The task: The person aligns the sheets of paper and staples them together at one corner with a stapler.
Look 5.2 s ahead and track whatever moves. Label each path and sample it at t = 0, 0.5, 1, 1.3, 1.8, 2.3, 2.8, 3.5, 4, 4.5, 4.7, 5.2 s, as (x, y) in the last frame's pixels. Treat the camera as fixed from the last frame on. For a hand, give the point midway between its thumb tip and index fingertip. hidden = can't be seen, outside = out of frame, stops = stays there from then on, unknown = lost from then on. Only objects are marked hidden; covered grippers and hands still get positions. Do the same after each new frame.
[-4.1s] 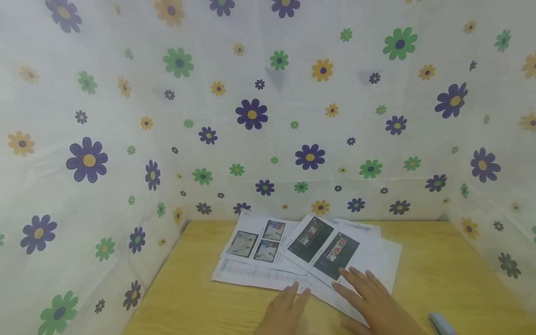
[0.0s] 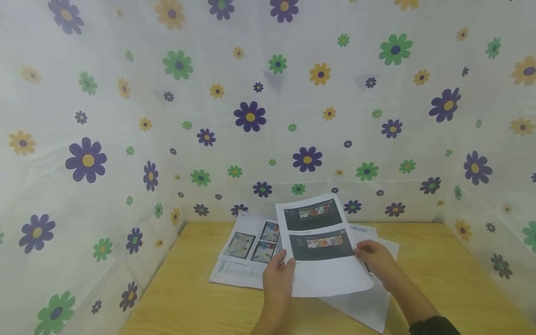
sheet with two dark pictures: (322, 247) (311, 256) (305, 276) (302, 282) (300, 288) (301, 291) (302, 291) (303, 292) (313, 290) stops
left hand: (279, 249) (266, 258) (263, 275) (260, 279) (261, 285) (263, 292) (264, 295) (266, 286) (284, 266) (309, 250) (318, 243) (323, 238)
right hand: (342, 244) (334, 256) (329, 274) (326, 282) (322, 289) (324, 294) (325, 296) (332, 291) (360, 272) (375, 271) (375, 275) (378, 274)

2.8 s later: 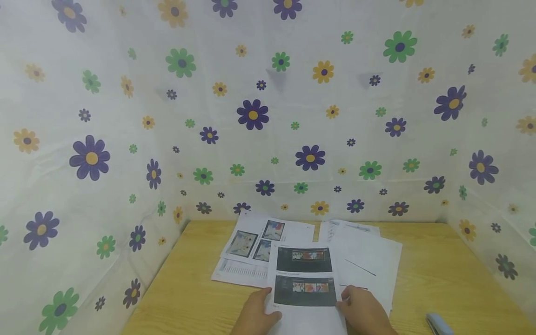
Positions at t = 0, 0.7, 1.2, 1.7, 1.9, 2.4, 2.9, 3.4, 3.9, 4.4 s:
sheet with two dark pictures: (305, 290) (306, 291) (316, 290) stops
white sheet with two thin lines: (357, 274) (357, 274) (357, 274) (357, 274) (357, 274) (357, 274) (357, 274) (363, 275) (362, 274) (368, 266)
left hand: (267, 294) (268, 284) (287, 265) (312, 249) (320, 242) (325, 237) (322, 240) (324, 239) stops
right hand: (327, 295) (334, 290) (362, 271) (378, 270) (378, 274) (381, 274) (384, 273) (378, 273) (376, 272) (386, 266)

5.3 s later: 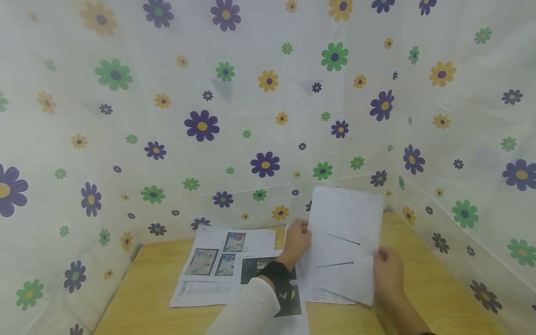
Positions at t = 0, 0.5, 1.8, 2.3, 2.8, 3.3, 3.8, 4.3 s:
white sheet with two thin lines: (342, 245) (351, 239) (294, 248) (272, 267) (264, 286) (262, 302) (263, 307) (265, 306)
left hand: (298, 224) (302, 226) (245, 241) (223, 260) (216, 276) (217, 291) (218, 297) (219, 301)
right hand: (363, 246) (372, 240) (319, 242) (297, 255) (289, 273) (285, 287) stops

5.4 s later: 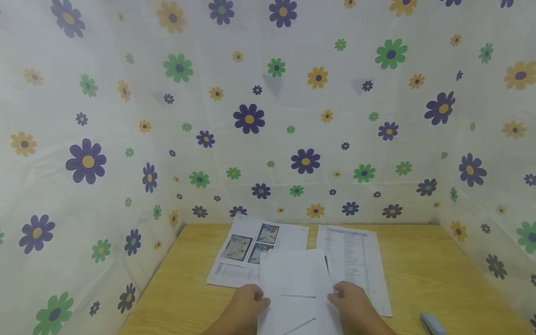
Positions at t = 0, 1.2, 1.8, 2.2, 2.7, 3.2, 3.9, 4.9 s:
sheet with printed table: (352, 267) (352, 267) (352, 267) (352, 267) (358, 269) (358, 268) (357, 268) (368, 263)
left hand: (258, 291) (289, 270) (309, 261) (313, 248) (315, 244) (318, 242) (315, 243) (316, 235)
right hand: (319, 287) (333, 273) (353, 263) (368, 261) (370, 267) (371, 265) (367, 265) (375, 255)

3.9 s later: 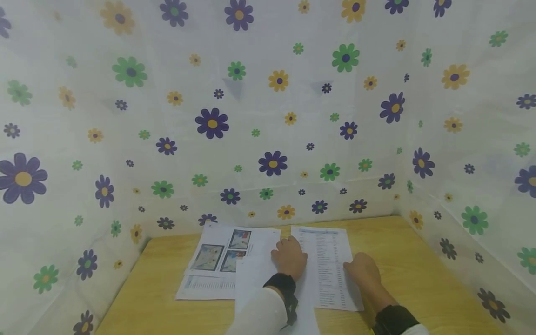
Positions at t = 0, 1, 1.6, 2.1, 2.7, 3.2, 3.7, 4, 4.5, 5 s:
sheet with printed table: (322, 266) (332, 260) (333, 248) (333, 232) (330, 218) (312, 223) (288, 245) (278, 261) (267, 280) (266, 294)
left hand: (288, 244) (288, 236) (287, 229) (287, 212) (286, 203) (267, 212) (241, 231) (230, 247) (220, 267) (223, 286)
right hand: (338, 261) (345, 250) (349, 235) (351, 222) (351, 215) (336, 218) (311, 235) (302, 244) (290, 265) (288, 280)

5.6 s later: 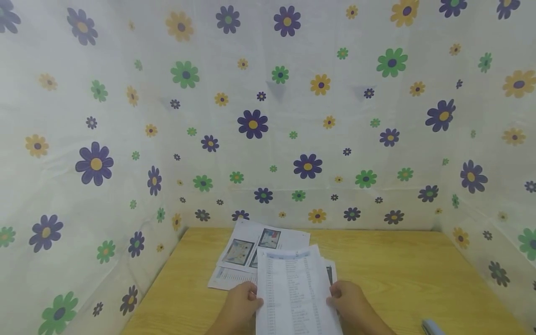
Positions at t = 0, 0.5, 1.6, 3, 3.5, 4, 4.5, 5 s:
sheet with printed table: (295, 301) (297, 305) (300, 307) (317, 308) (313, 306) stops
left hand: (253, 288) (254, 292) (256, 292) (272, 291) (245, 259) (221, 247) stops
right hand: (317, 288) (318, 294) (323, 283) (337, 276) (315, 246) (300, 235) (298, 241) (300, 244)

